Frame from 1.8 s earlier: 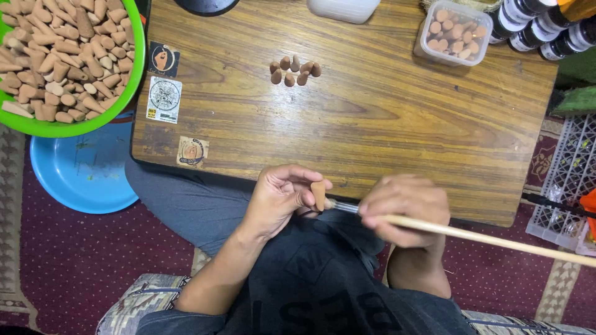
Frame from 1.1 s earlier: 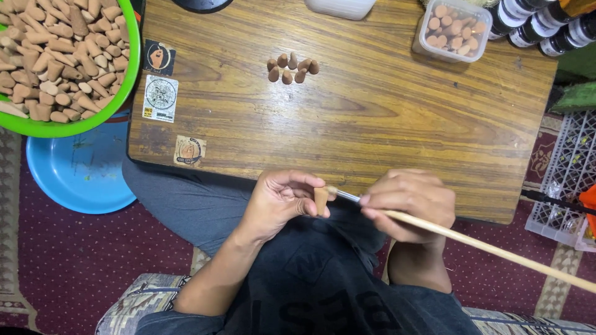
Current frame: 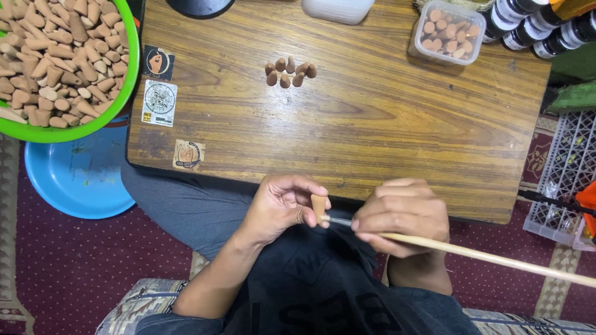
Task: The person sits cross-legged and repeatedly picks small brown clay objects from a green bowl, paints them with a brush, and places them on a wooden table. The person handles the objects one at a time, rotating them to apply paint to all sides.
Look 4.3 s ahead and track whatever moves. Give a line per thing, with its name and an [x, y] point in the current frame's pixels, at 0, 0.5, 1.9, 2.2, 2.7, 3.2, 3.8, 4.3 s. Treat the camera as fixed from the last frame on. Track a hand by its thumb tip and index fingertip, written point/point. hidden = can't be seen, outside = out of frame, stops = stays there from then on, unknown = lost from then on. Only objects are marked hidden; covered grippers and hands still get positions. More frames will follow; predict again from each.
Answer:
long wooden paintbrush: [464, 251] [466, 241] [466, 235] [467, 243] [466, 245] [463, 244] [465, 245] [463, 254]
left hand: [320, 223]/[325, 193] [319, 223]/[325, 193] [320, 209]/[326, 183] [323, 212]/[329, 186] [320, 220]/[322, 190] [320, 221]/[323, 190] [320, 228]/[318, 197] [320, 231]/[317, 197]
right hand: [352, 230]/[354, 235] [365, 212]/[363, 213] [367, 209]/[365, 210] [356, 224]/[358, 233] [356, 226]/[357, 232] [357, 223]/[356, 226] [365, 224]/[364, 228] [355, 235]/[357, 242]

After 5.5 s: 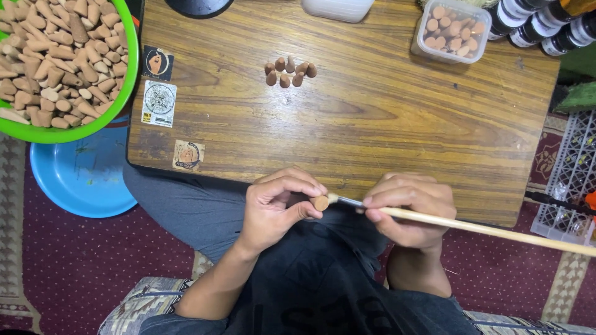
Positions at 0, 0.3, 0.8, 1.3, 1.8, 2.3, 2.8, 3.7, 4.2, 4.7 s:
long wooden paintbrush: [468, 226] [465, 236] [469, 234] [470, 231] [475, 216] [481, 176] [474, 151] [444, 137] [304, 101] [263, 88]
small brown clay cone: [320, 202] [322, 205] [318, 206] [318, 208] [311, 190] [313, 94] [311, 90] [310, 83] stops
left hand: [327, 212]/[319, 196] [326, 211]/[324, 196] [316, 209]/[320, 197] [312, 207]/[320, 198] [314, 201]/[307, 181] [308, 96]/[312, 95] [318, 78]/[316, 83] [260, 98]/[267, 93] [111, 118]/[108, 108] [99, 114]/[84, 109]
right hand: [364, 207]/[362, 209] [360, 217]/[361, 220] [362, 214]/[364, 217] [369, 210]/[368, 211] [370, 193]/[373, 194] [384, 152]/[386, 154] [377, 135]/[381, 136] [352, 129]/[357, 127] [232, 117]/[232, 108] [204, 118]/[206, 113]

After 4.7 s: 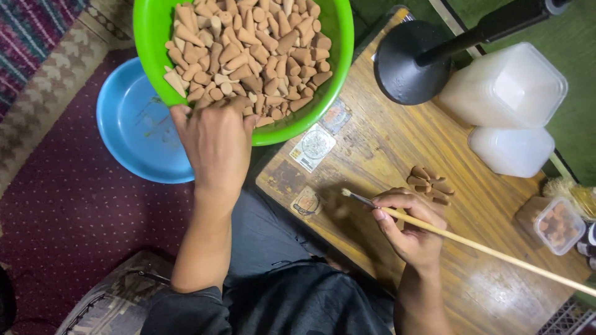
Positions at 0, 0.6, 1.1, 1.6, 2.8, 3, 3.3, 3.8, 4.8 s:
long wooden paintbrush: [471, 244] [519, 320] outside outside outside outside outside outside outside
small brown clay cone: hidden [355, 206] [426, 288] [422, 309] [414, 328] [416, 334] [416, 333] [418, 329] [412, 328]
left hand: [251, 123]/[245, 115] [354, 214]/[358, 189] [423, 296]/[430, 275] [423, 315]/[427, 292] [414, 332]/[418, 310] outside/[421, 318] outside/[419, 315] outside/[425, 317] outside/[417, 313]
right hand: [375, 209]/[376, 204] [414, 263]/[417, 258] [448, 328]/[449, 324] outside outside outside outside outside outside

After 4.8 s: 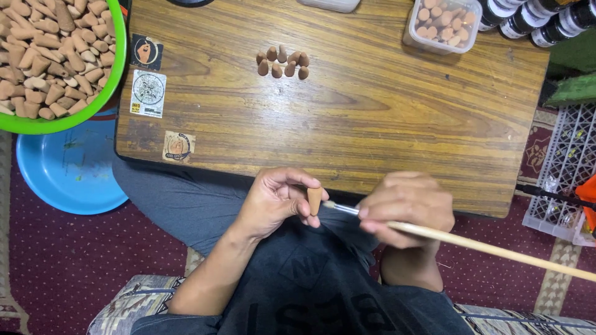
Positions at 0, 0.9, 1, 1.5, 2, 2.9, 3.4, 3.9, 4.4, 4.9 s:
long wooden paintbrush: [464, 242] [459, 257] [458, 253] [460, 239] [458, 245] [476, 216] [463, 231] [466, 234] stops
left hand: [311, 207]/[317, 184] [312, 214]/[319, 186] [312, 216]/[319, 188] [308, 216]/[319, 188] [305, 220]/[315, 190] [320, 205]/[310, 177] [320, 204]/[317, 192] [319, 200]/[317, 188] [318, 206]/[319, 194] [320, 205]/[322, 190]
right hand: [361, 223]/[361, 224] [348, 239]/[351, 245] [351, 230]/[352, 235] [357, 210]/[356, 210] [355, 230]/[355, 232] [376, 203]/[380, 195] [363, 208]/[362, 208] [364, 216]/[364, 216] [357, 220]/[360, 224] [364, 218]/[364, 220]

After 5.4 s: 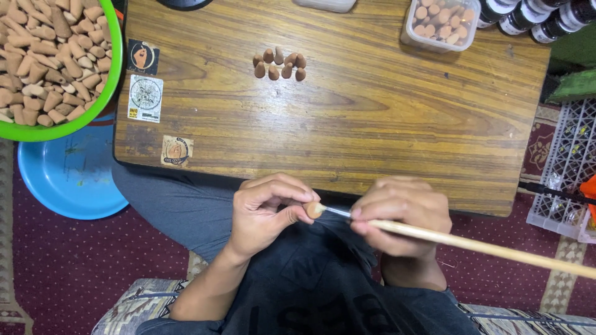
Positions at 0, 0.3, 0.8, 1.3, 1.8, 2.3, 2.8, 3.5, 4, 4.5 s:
long wooden paintbrush: [458, 242] [475, 193] [475, 155] [465, 141] [452, 139] [312, 96] [225, 79] [324, 122] [444, 199] [459, 224]
small brown clay cone: [313, 209] [302, 162] hidden hidden hidden [309, 65] stops
small brown clay cone: hidden hidden hidden hidden hidden hidden hidden [115, 111] [300, 166] [311, 189]
left hand: [315, 212]/[313, 195] [298, 166]/[295, 157] [313, 57]/[315, 59] [304, 66]/[312, 63] [304, 70]/[301, 73] [134, 119]/[133, 107] [76, 100]/[74, 103] [126, 124]/[108, 98] [298, 179]/[300, 150] [310, 204]/[315, 173]
right hand: [349, 219]/[353, 221] [362, 170]/[368, 169] [370, 141]/[376, 140] [369, 131]/[373, 131] [359, 131]/[364, 129] [235, 117]/[240, 112] [167, 122]/[174, 119] [238, 145]/[241, 141] [322, 193]/[329, 190] [337, 208]/[340, 210]

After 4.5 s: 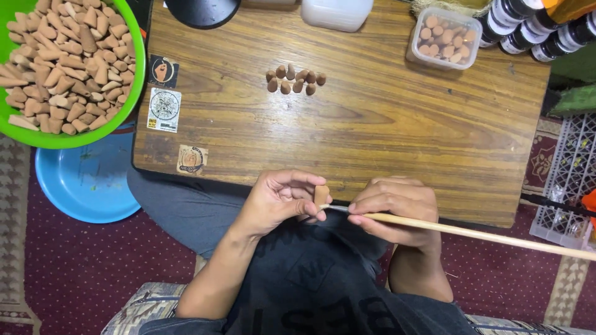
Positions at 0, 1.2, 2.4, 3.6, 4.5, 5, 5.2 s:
long wooden paintbrush: [462, 232] [459, 240] [453, 242] [452, 246] [453, 239] [453, 245] [450, 251]
small brown clay cone: [320, 196] [317, 200] [318, 204] [317, 210] stops
left hand: [319, 211]/[324, 182] [314, 220]/[317, 183] [317, 227]/[320, 190] [317, 233]/[322, 195] [315, 238]/[322, 201] stops
right hand: [347, 215]/[350, 217] [354, 211]/[354, 210] [347, 223]/[349, 227] [354, 233]/[356, 237] [356, 223]/[359, 225] [357, 229]/[361, 230] [342, 234]/[344, 239]

